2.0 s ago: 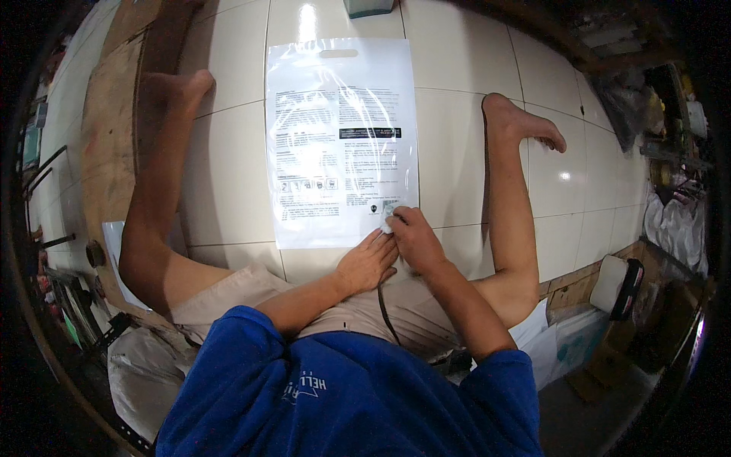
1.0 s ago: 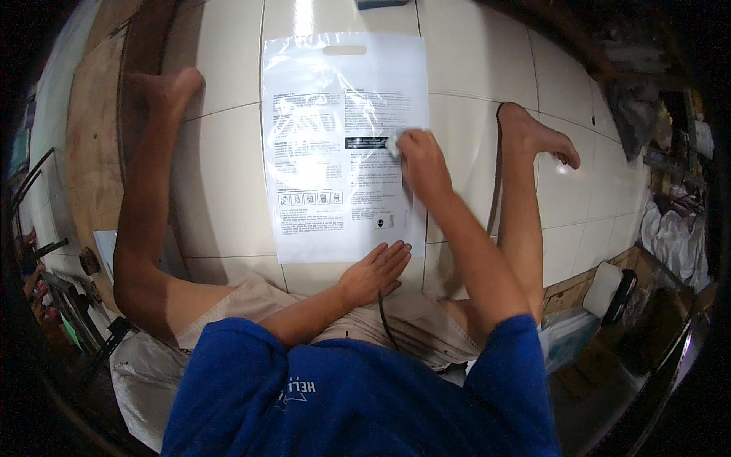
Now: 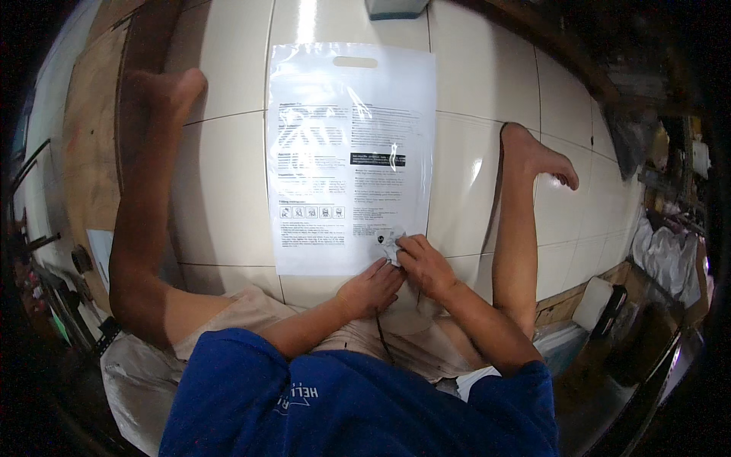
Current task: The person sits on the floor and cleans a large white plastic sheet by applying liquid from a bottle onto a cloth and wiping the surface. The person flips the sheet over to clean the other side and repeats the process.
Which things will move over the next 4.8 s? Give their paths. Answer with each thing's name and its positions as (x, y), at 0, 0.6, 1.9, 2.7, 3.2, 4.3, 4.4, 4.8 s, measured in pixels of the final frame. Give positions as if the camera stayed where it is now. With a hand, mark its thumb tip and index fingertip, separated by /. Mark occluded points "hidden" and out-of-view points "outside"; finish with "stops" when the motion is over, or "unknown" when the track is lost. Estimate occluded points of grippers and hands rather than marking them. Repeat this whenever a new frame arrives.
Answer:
small white cloth: (392, 247) (385, 242) (376, 253) (377, 171) (374, 240) (379, 108) (371, 160) (364, 172)
left hand: (394, 300)/(401, 275) (395, 300)/(400, 274) (394, 302)/(403, 278) (398, 298)/(407, 272) (395, 298)/(403, 274) (397, 299)/(408, 271) (392, 299)/(404, 270) (365, 297)/(380, 269)
right hand: (407, 257)/(401, 249) (397, 255)/(394, 246) (387, 255)/(385, 244) (390, 185)/(387, 181) (386, 249)/(384, 244) (387, 122)/(386, 110) (384, 176)/(381, 158) (379, 184)/(373, 176)

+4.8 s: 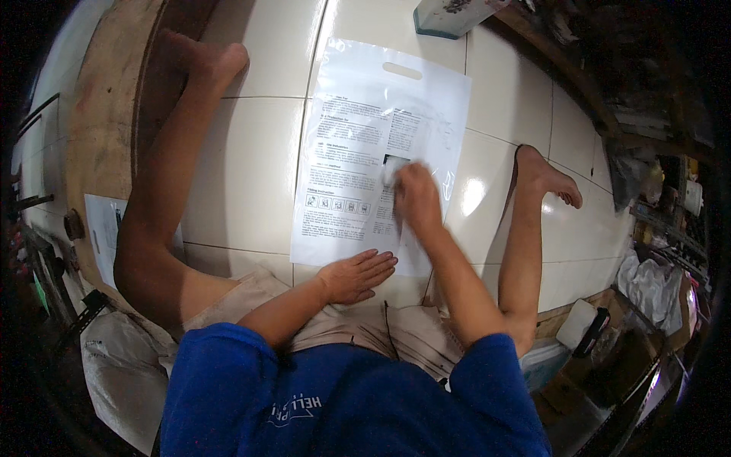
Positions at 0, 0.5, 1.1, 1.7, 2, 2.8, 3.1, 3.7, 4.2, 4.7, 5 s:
small white cloth: (391, 173) (381, 240) (372, 239) (369, 238) (399, 113) (402, 135) (373, 208) (374, 210) (431, 179) (437, 221) (400, 234)
right hand: (404, 187)/(400, 178) (389, 248)/(389, 236) (381, 240)/(379, 233) (379, 243)/(375, 234) (405, 130)/(401, 121) (408, 142)/(409, 134) (385, 219)/(380, 206) (385, 217)/(382, 208) (446, 174)/(440, 168) (439, 225)/(441, 224) (406, 250)/(406, 242)

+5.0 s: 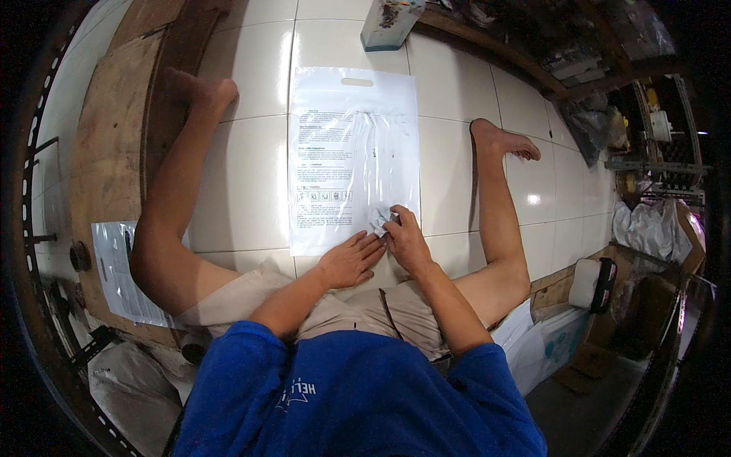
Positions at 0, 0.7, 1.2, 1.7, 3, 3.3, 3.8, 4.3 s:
small white cloth: (382, 219) (377, 231) (386, 130) (375, 137) (367, 215) (367, 211) (416, 166) (438, 155)
left hand: (373, 274)/(382, 245) (372, 276)/(382, 250) (373, 277)/(384, 250) (373, 279)/(383, 253) (357, 206)/(355, 211) (359, 202)/(364, 198) (375, 79)/(353, 65) (379, 34)/(374, 6)
right hand: (390, 232)/(388, 225) (386, 239)/(381, 228) (393, 142)/(388, 135) (382, 143)/(379, 136) (380, 214)/(370, 210) (377, 214)/(368, 199) (421, 168)/(417, 161) (441, 159)/(441, 151)

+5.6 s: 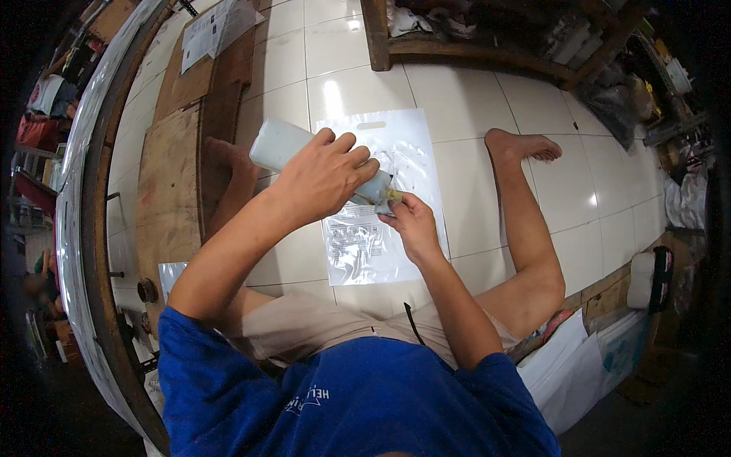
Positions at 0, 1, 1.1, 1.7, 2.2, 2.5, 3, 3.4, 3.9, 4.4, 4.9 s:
small white cloth: (387, 206) (384, 204) (384, 204) (400, 182) (440, 177) (452, 219) (442, 237) (427, 265) (420, 164) (420, 248) (412, 150)
rectangular plastic bottle: (320, 162) (334, 144) (335, 143) (331, 139) (366, 84) (379, 66) (378, 77) stops
right hand: (393, 200)/(385, 195) (392, 197)/(383, 191) (392, 197)/(383, 190) (408, 181)/(401, 174) (447, 181)/(443, 174) (454, 225)/(452, 218) (448, 247)/(442, 232) (436, 275)/(429, 267) (428, 171)/(420, 167) (430, 246)/(423, 238) (421, 161)/(414, 159)

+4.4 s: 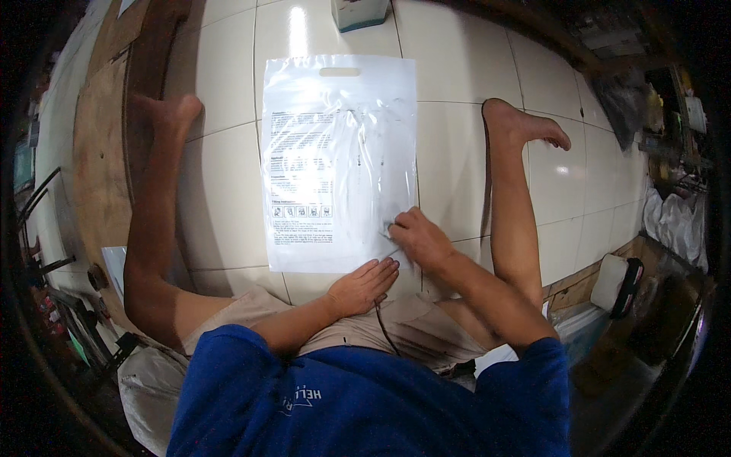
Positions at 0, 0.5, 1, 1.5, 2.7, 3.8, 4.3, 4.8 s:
small white cloth: (388, 228) (390, 105) (382, 129) (377, 215) (362, 230) (354, 104) (344, 191) (352, 167)
right hand: (400, 228)/(392, 217) (399, 121)/(391, 117) (392, 141)/(383, 137) (389, 223)/(378, 213) (375, 232)/(365, 226) (365, 115)/(358, 111) (352, 198)/(346, 190) (362, 178)/(354, 168)

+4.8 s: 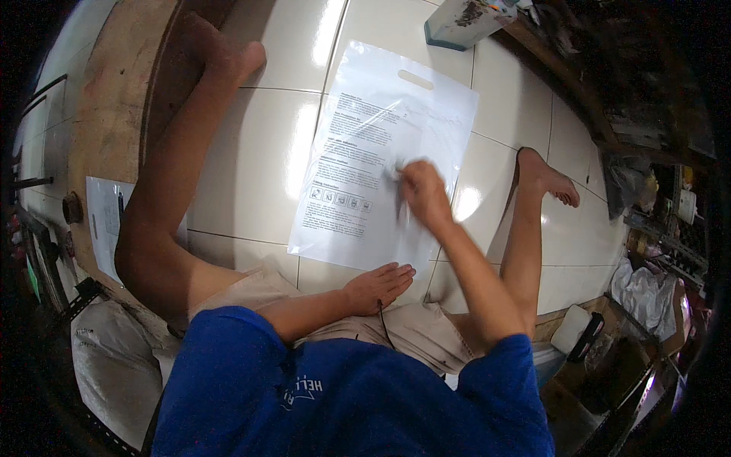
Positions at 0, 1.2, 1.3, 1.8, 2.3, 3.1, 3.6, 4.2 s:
small white cloth: (397, 170) (354, 239) (365, 204) (354, 253) (389, 117) (376, 192) (394, 113) (379, 127)
left hand: (392, 298)/(409, 280) (347, 301)/(358, 277) stops
right hand: (404, 183)/(399, 172) (365, 248)/(358, 238) (373, 209)/(369, 199) (366, 254)/(361, 243) (396, 134)/(391, 131) (388, 204)/(381, 198) (402, 130)/(396, 128) (387, 138)/(381, 134)

